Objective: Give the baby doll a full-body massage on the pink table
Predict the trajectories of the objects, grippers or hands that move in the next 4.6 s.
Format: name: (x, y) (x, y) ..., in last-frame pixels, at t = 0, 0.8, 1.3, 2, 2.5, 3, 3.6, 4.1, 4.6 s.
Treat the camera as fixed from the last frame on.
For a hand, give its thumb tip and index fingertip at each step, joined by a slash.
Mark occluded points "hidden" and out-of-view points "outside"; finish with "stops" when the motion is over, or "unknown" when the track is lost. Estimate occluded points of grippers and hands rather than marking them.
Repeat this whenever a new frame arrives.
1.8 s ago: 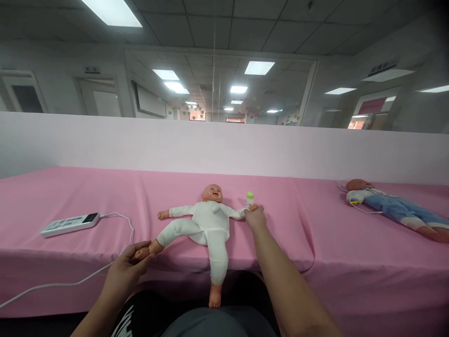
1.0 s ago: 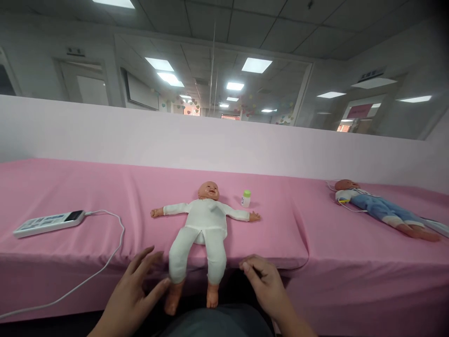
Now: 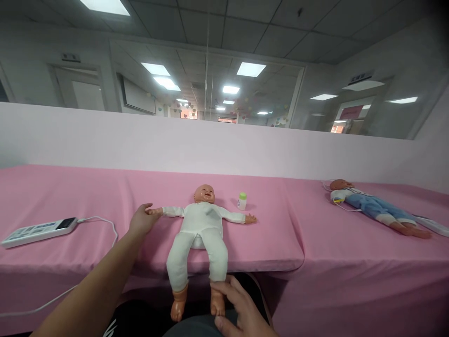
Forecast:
left hand: (162, 211)/(152, 205) (201, 214)/(205, 214) (173, 201)/(176, 203) (200, 214)/(199, 206) (186, 206)/(186, 204) unknown
right hand: (216, 323)/(211, 285) (212, 223)/(214, 209) (225, 262)/(223, 238) (222, 256)/(219, 234) (217, 245)/(217, 225) (221, 294)/(216, 272) (212, 238)/(211, 221) (221, 275)/(218, 254) (219, 286)/(217, 264)

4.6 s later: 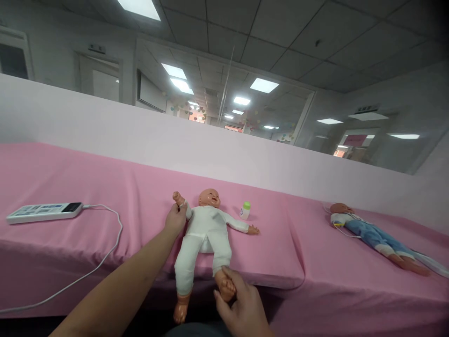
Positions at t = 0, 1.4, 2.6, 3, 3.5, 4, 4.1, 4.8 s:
left hand: (186, 203)/(185, 209) (188, 205)/(186, 212) (180, 203)/(180, 208) (181, 203)/(180, 208) (197, 215)/(196, 210) (191, 206)/(188, 212) (189, 205)/(186, 212) (193, 208)/(188, 214)
right hand: (220, 293)/(220, 269) (219, 299)/(218, 273) (217, 286)/(216, 261) (214, 291)/(211, 267) (213, 251)/(214, 231) (216, 272)/(214, 251) (214, 287)/(212, 264) (214, 265)/(213, 244)

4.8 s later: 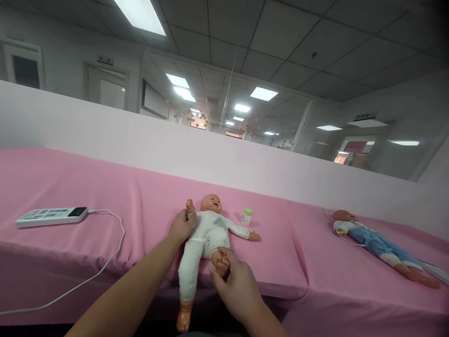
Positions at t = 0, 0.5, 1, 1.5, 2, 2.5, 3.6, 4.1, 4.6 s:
left hand: (195, 213)/(191, 219) (194, 212)/(190, 218) (189, 209)/(187, 216) (190, 209)/(187, 216) (190, 209)/(188, 216) (190, 209)/(188, 217) (185, 208)/(182, 211) (176, 200)/(167, 192) (208, 198)/(203, 195)
right hand: (217, 271)/(216, 250) (220, 250)/(222, 232) (230, 268)/(233, 254) (214, 311)/(229, 267) (215, 319)/(235, 273) (219, 308)/(223, 278) (239, 230)/(246, 221) (224, 207)/(228, 204) (214, 199)/(211, 199)

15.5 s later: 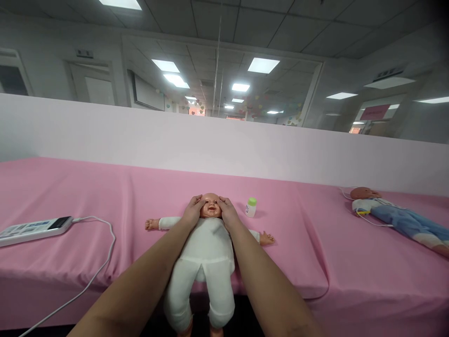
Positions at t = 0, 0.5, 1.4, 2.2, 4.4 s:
baby doll in white outfit: (206, 248) (206, 248) (206, 246) (208, 243) (207, 236)
left hand: (205, 200)/(203, 196) (204, 201)/(203, 196) (201, 200)/(202, 199) (156, 229)/(159, 230) unknown
right hand: (217, 200)/(218, 198) (218, 203)/(218, 198) (219, 202)/(217, 201) (247, 239)/(246, 240) (248, 207)/(246, 193)

